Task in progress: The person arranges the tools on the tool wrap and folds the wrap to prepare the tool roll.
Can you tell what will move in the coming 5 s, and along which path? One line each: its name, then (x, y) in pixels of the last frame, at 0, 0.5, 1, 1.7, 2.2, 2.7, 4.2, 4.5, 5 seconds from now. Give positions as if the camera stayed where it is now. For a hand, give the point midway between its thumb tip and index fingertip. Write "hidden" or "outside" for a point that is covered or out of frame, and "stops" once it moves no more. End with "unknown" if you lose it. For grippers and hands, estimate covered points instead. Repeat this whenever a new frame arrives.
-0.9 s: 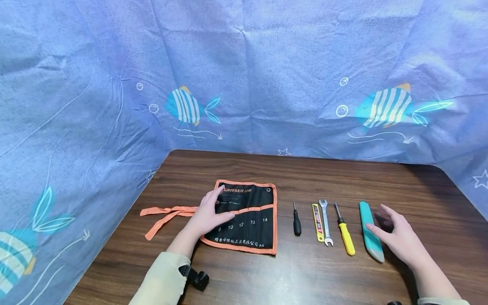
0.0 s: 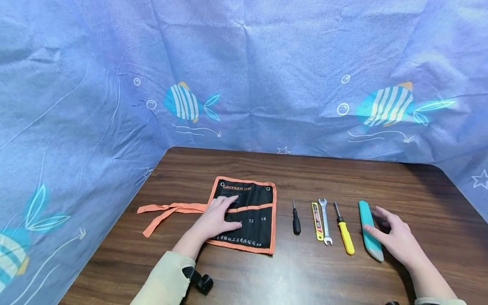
teal utility knife: (371, 230) (371, 230) (371, 230) (371, 230) (371, 230) (371, 230) (375, 230) (378, 227) (381, 221)
left hand: (240, 211) (240, 209) (242, 214) (233, 209) (240, 215) (235, 214) (242, 240) (243, 243) (244, 244)

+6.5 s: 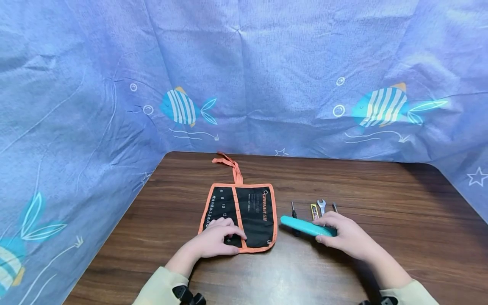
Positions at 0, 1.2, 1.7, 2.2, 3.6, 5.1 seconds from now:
teal utility knife: (310, 228) (275, 241) (268, 242) (264, 242) (249, 240) (252, 239)
right hand: (315, 233) (281, 246) (267, 245) (271, 244) (262, 242) (271, 236)

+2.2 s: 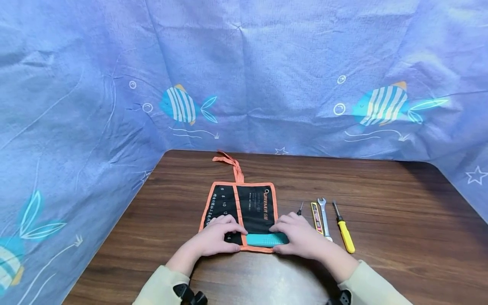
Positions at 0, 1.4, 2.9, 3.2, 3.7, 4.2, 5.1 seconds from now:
teal utility knife: (265, 241) (250, 239) stops
yellow-handled screwdriver: (344, 229) (344, 229) (344, 229) (344, 229) (344, 229) (363, 236) (364, 233)
right hand: (272, 242) (263, 241) (272, 234) (296, 227) (316, 226) (336, 224) (355, 230)

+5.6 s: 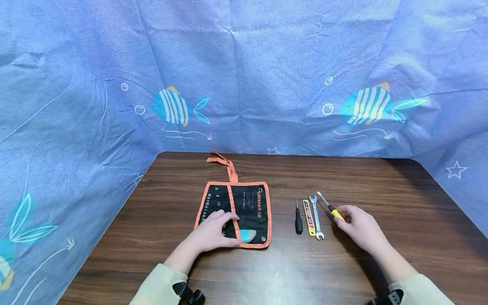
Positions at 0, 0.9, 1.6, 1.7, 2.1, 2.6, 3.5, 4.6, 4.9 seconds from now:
yellow-handled screwdriver: (339, 216) (284, 215) (273, 216) (272, 216) (261, 217) (247, 213) (250, 215) (246, 217) (245, 216)
right hand: (338, 217) (286, 220) (273, 223) (273, 224) (259, 223) (245, 224) (262, 224) (258, 225) (257, 224)

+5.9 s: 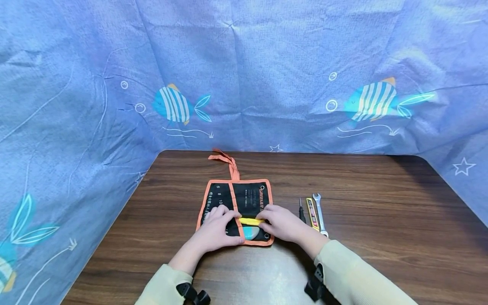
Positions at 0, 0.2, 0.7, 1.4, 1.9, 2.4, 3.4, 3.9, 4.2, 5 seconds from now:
right hand: (257, 225) (258, 225) (257, 225) (258, 225) (256, 222) (250, 222) (251, 223) (249, 223) (247, 223) (250, 220)

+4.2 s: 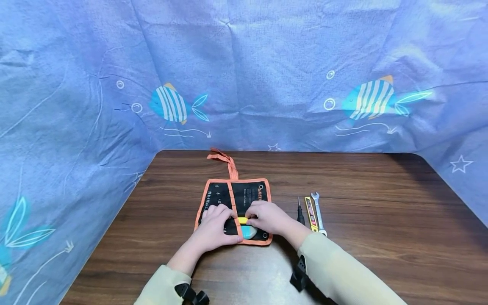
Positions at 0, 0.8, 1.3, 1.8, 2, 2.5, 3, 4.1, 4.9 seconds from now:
silver open-end wrench: (319, 214) (319, 214) (319, 214) (319, 214) (319, 214) (319, 214) (325, 206) (331, 213) (337, 215)
left hand: (240, 229) (239, 225) (239, 222) (241, 222) stops
right hand: (246, 223) (249, 220) (264, 217) (284, 217) (289, 218) (302, 221) (315, 223) (336, 225) (341, 225)

